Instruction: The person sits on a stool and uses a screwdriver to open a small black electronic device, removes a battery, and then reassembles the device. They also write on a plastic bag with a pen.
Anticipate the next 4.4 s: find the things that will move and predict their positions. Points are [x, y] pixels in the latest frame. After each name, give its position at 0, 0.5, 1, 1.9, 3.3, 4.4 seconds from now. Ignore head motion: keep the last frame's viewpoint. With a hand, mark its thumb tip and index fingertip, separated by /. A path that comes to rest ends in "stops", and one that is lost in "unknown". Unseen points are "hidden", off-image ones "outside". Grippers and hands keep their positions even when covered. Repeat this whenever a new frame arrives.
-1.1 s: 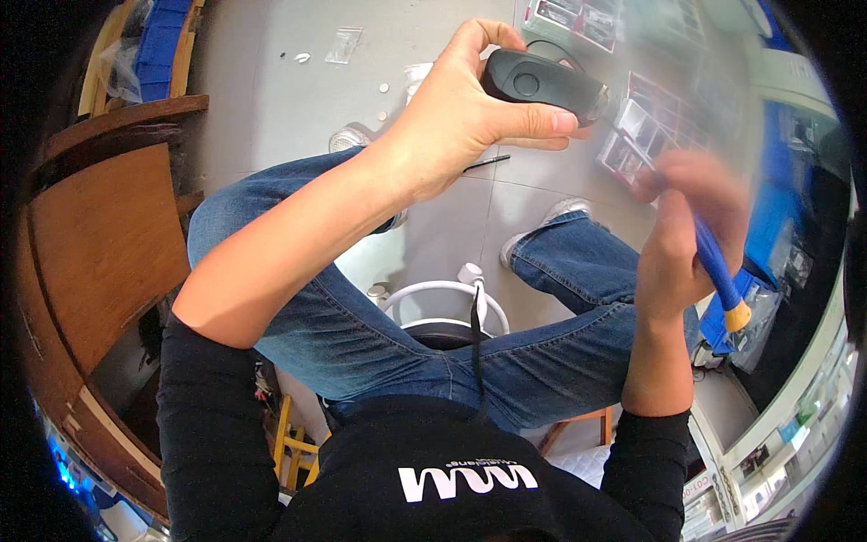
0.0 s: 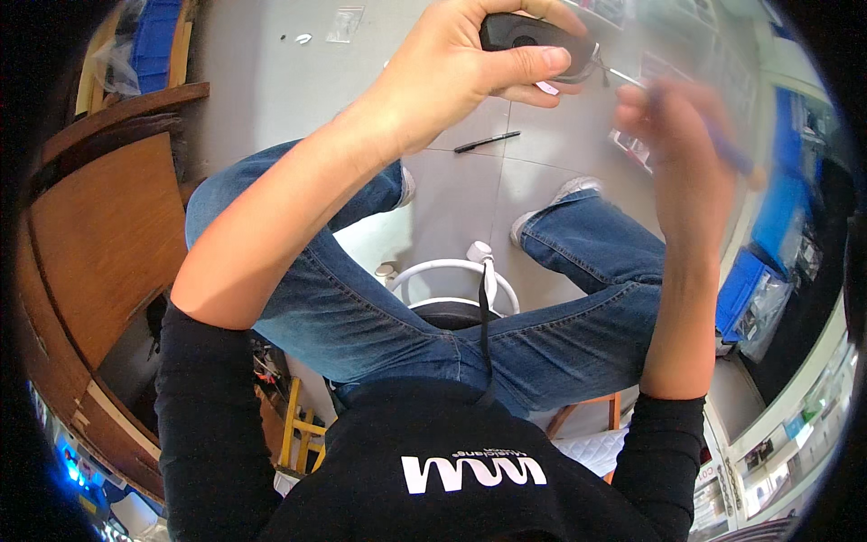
blue screwdriver with yellow cap: [684, 122] [654, 93] [607, 93] [562, 152] [525, 141] [666, 109]
black key fob body: [545, 57] [552, 77] [537, 98] [545, 142] [522, 155] [536, 171]
black key fob cover: [528, 37] [532, 20] [512, 123] [501, 172] hidden [507, 186]
yellow circuit board with coin battery: hidden [532, 69] [538, 94] [545, 145] hidden [616, 86]
left hand: [568, 55]/[569, 30] [559, 28]/[576, 32] [540, 10]/[555, 34] [495, 169]/[498, 164] [498, 161]/[499, 161] [632, 86]/[618, 79]
right hand: [673, 100]/[649, 80] [683, 91]/[649, 80] [574, 96]/[564, 95] [548, 150]/[547, 155] [525, 152]/[532, 149] [626, 97]/[612, 90]

